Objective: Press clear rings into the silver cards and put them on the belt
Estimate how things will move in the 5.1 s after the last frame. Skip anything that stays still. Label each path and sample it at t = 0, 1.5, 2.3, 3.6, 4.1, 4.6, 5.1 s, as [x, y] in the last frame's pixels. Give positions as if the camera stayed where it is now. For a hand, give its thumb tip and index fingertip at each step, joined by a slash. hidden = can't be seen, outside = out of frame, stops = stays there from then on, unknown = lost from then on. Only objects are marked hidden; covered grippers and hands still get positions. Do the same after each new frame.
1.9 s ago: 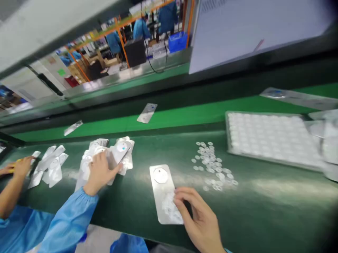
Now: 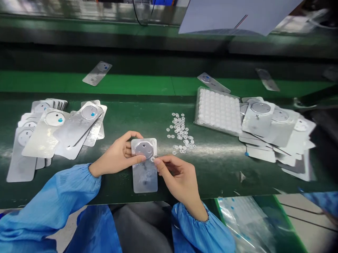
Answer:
silver card: [145, 166] [141, 163] [144, 167] outside stops
silver card: [98, 73] [98, 73] [98, 73] [35, 56] [59, 72] [96, 96] [128, 157]
left hand: [148, 158]/[145, 143] [150, 163]/[148, 146] [151, 159]/[151, 158] [50, 48]/[47, 47] unknown
right hand: [155, 160]/[153, 164] [154, 157]/[154, 162] [154, 160]/[150, 154] unknown

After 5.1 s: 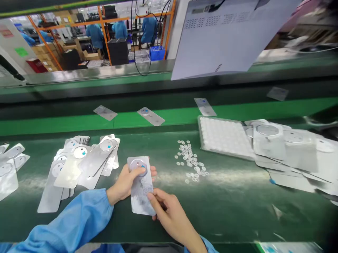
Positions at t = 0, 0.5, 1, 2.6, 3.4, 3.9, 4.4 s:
silver card: [142, 186] [140, 188] [136, 193] [134, 194] [135, 192] [138, 191] [140, 190]
left hand: [148, 169]/[149, 163] [152, 174]/[150, 182] [143, 172]/[146, 184] [145, 174]/[145, 187] [144, 173]/[151, 178] unknown
right hand: [147, 194]/[149, 207] [156, 179]/[148, 172] [152, 180]/[146, 176] [152, 181]/[145, 179] [158, 179]/[156, 181] outside outside

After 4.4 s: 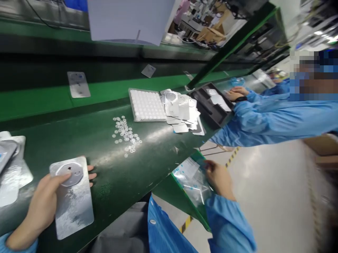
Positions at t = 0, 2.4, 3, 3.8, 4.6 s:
silver card: hidden outside outside [48, 202] [60, 202]
silver card: [79, 84] [16, 91] [0, 117] outside outside
left hand: [70, 173]/[79, 167] outside outside [52, 174]/[53, 155] [70, 179]/[74, 160]
right hand: [203, 165]/[201, 163] [1, 107]/[23, 98] unknown

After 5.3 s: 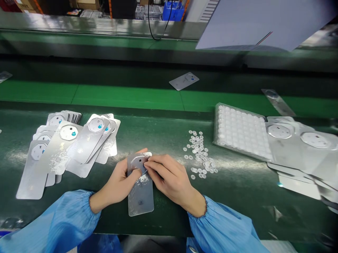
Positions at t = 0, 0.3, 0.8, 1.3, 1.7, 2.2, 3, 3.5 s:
silver card: [140, 185] [139, 184] [138, 183] [138, 180] [136, 178] [140, 181] [142, 193] [142, 193]
small clear ring: hidden hidden hidden hidden [196, 174] [183, 232] [156, 185] [155, 186]
left hand: [144, 167]/[148, 151] [143, 166]/[146, 151] [141, 165]/[144, 149] [142, 161]/[138, 146] [143, 161]/[137, 144] [142, 164]/[135, 142] [155, 190]/[161, 183] [157, 192]/[160, 180]
right hand: [149, 167]/[142, 165] [149, 170]/[142, 167] [152, 166]/[147, 165] outside [207, 189]/[199, 178] [197, 252]/[180, 238] [157, 187]/[156, 192] [157, 185]/[156, 193]

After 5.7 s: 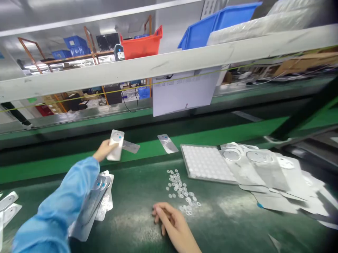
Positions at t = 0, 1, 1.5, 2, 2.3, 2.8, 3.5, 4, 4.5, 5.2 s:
silver card: hidden [129, 211] [136, 222] [135, 223] [133, 223] [135, 216] [138, 222] [138, 225] [139, 222] [139, 226]
small clear ring: hidden hidden hidden hidden hidden hidden [170, 203] [144, 213] [143, 209] [138, 204]
right hand: [154, 206]/[150, 209] [139, 215]/[138, 219] [138, 202]/[133, 201] [137, 202]/[137, 204] [142, 205]/[137, 206] outside [167, 203]/[171, 210] [141, 213]/[148, 222] [141, 206]/[146, 217] [137, 204]/[143, 203]

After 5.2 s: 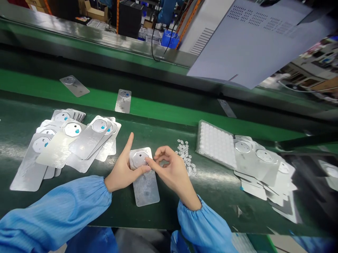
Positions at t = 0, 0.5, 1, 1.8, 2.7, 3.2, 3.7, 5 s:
silver card: [144, 176] [152, 146] [138, 91] stops
silver card: [124, 100] [124, 100] [133, 133] [142, 168] [141, 176] [140, 176] [141, 173] [145, 181]
left hand: [152, 166]/[132, 134] [154, 127]/[149, 120] unknown
right hand: [146, 158]/[151, 158] [163, 156]/[152, 156] [162, 154]/[151, 154] [145, 172]/[146, 183] [155, 161]/[148, 158] [152, 165]/[146, 165] unknown

